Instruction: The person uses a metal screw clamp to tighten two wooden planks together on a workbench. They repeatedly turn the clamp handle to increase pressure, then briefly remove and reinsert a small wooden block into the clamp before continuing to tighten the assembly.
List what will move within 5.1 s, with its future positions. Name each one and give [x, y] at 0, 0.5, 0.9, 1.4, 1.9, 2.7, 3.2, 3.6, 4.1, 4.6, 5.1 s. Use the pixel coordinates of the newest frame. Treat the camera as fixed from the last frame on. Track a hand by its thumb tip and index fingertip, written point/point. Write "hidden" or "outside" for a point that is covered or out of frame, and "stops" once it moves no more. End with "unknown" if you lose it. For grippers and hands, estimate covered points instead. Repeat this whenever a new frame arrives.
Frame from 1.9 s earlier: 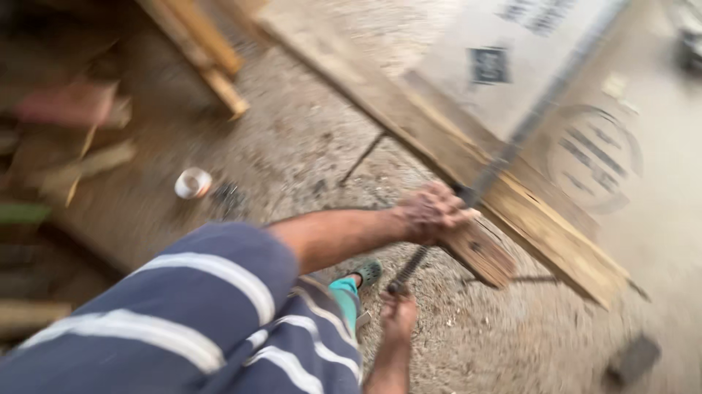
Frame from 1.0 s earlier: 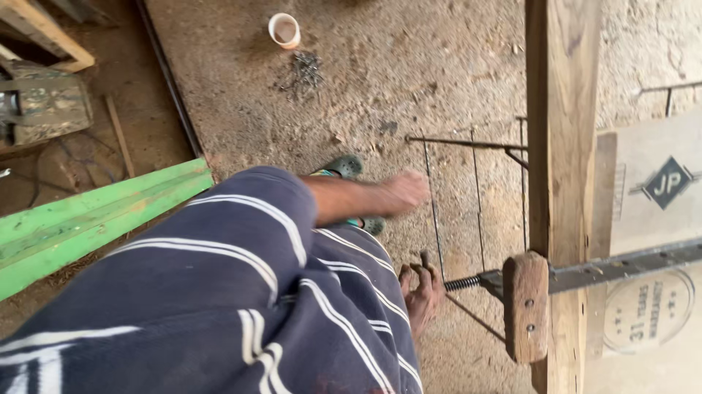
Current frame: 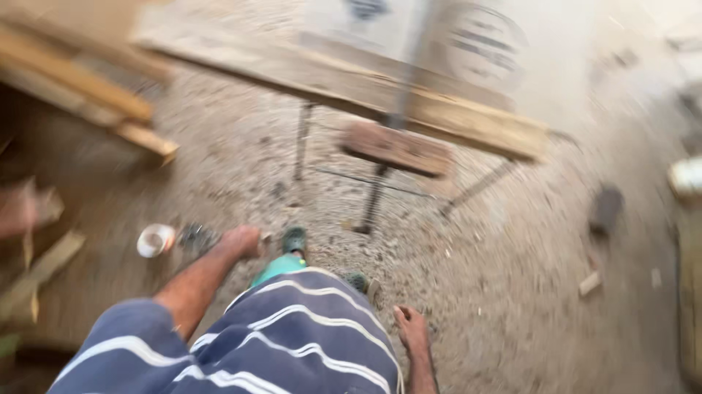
left hand: [263, 254]/[257, 242] [328, 252]/[334, 243] [326, 221]/[331, 223] [281, 170]/[295, 174] [295, 147]/[307, 152] [373, 115]/[388, 94] [373, 113]/[405, 74] [370, 111]/[405, 71] [374, 104]/[408, 66] [375, 97]/[406, 59] [372, 102]/[407, 65]
right hand: [393, 305]/[394, 304] [378, 356]/[367, 370] [354, 310]/[351, 317] [337, 269]/[336, 273] [319, 277]/[313, 282] [345, 269]/[341, 275] [341, 271]/[335, 277] [338, 269]/[334, 274] [340, 262]/[336, 267] [348, 261]/[343, 266] [341, 263]/[337, 268]

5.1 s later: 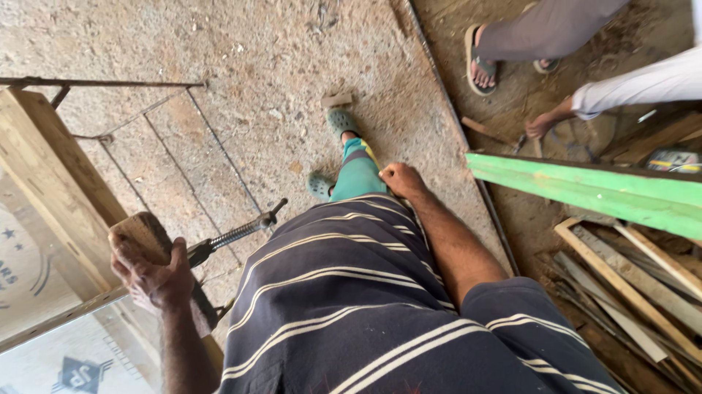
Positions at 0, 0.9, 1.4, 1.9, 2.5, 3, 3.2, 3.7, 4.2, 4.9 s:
left hand: [184, 246]/[107, 237] [222, 236]/[150, 227] [223, 234]/[153, 228] [284, 257]/[215, 291] [279, 245]/[213, 280] [268, 241]/[238, 253] [234, 287]/[189, 279] [248, 302]/[189, 291] [253, 316]/[181, 306] [260, 308]/[184, 313]
right hand: [379, 173]/[386, 173] [418, 171]/[427, 170] [417, 165]/[422, 165] [374, 113]/[382, 106] [271, 233]/[177, 230] [265, 229]/[184, 224] [259, 244]/[185, 227] [194, 308]/[175, 316] [199, 309]/[207, 301] [201, 325]/[202, 320]

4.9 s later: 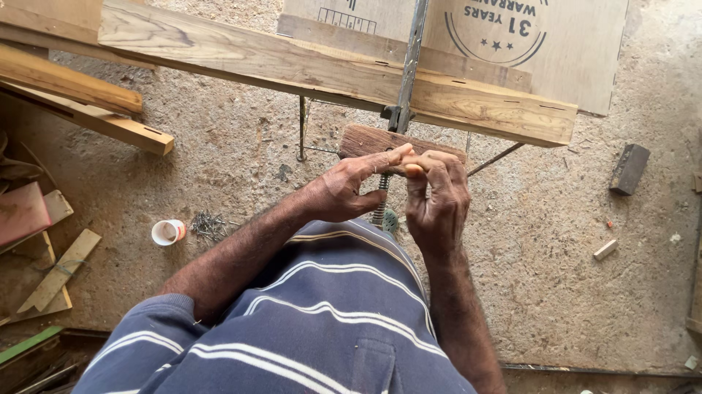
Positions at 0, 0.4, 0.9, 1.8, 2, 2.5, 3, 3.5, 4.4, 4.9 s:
left hand: [381, 197]/[407, 151] [388, 203]/[404, 139] [380, 210]/[405, 144] [329, 166]/[409, 152] [331, 158]/[414, 155] [336, 166]/[410, 156] [343, 180]/[407, 154] [373, 217]/[408, 156] [373, 228]/[408, 172] [389, 219]/[400, 166]
right hand: [406, 168]/[406, 167] [381, 176]/[388, 167] [415, 166]/[419, 163] [404, 176]/[410, 175] [390, 175]/[398, 173] [397, 170]/[405, 169] [404, 169]/[410, 168] [392, 175]/[398, 170] [396, 187]/[402, 166] [413, 214]/[417, 216]

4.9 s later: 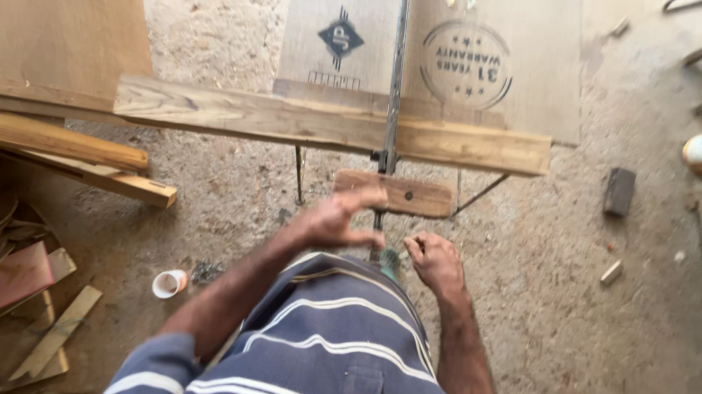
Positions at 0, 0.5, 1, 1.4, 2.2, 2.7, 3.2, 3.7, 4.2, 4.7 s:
metal clamp screw handle: hidden [370, 263] [364, 262] [352, 262] [333, 256] [411, 267] [373, 263] [345, 259] [412, 263] [371, 257]
left hand: [381, 243]/[387, 193] [391, 204]/[394, 146] [388, 211]/[391, 155] [389, 201]/[402, 153] [375, 194]/[394, 153] [378, 199]/[394, 155] stops
right hand: [406, 238]/[410, 239] [365, 266]/[370, 251] [347, 264]/[354, 252] [327, 256]/[323, 253] [300, 258]/[298, 240] [430, 261]/[404, 268] [371, 260]/[378, 252] [332, 251]/[326, 250] [440, 259]/[436, 260] [388, 237]/[368, 241]

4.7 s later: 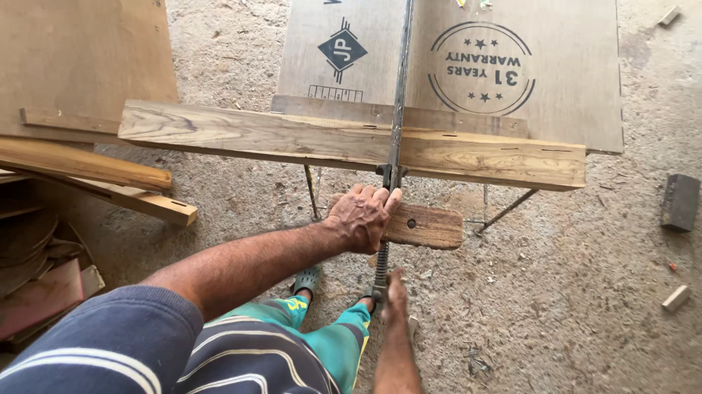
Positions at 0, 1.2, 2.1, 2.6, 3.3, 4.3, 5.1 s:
metal clamp screw handle: [384, 289] [358, 289] [419, 310] [406, 304] [397, 312] [417, 315] [412, 311]
left hand: [375, 236]/[392, 190] [375, 238]/[393, 190] [374, 240]/[393, 196] [372, 233]/[384, 193] [367, 240]/[383, 200] [379, 258]/[394, 212] [383, 246]/[397, 200]
right hand: [401, 268]/[382, 271] [357, 277]/[336, 274] [477, 298]/[468, 293] [432, 280]/[427, 277] [414, 276]/[411, 277] [432, 301]/[445, 297] [429, 315]/[440, 308]

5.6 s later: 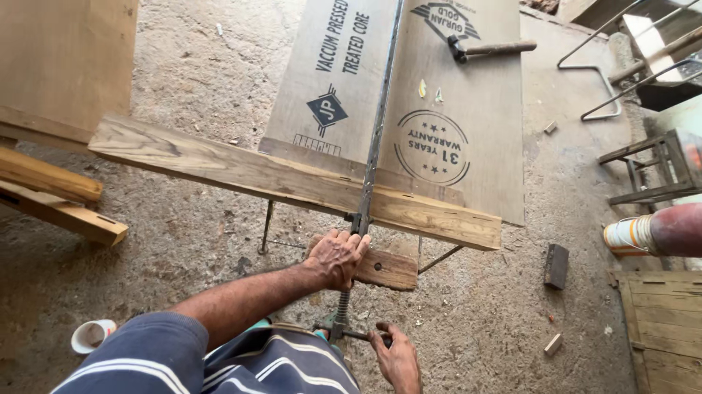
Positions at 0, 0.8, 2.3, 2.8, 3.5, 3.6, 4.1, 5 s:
metal clamp screw handle: [356, 335] [361, 336] [319, 324] [319, 327] [322, 325] [319, 328] [320, 330] [314, 330]
right hand: [373, 334]/[379, 328] [380, 341]/[380, 331] [285, 320]/[272, 319] [280, 319]/[273, 317] [336, 332]/[329, 329] [345, 332]/[339, 328] [412, 327]/[394, 322] [356, 330]/[351, 332]

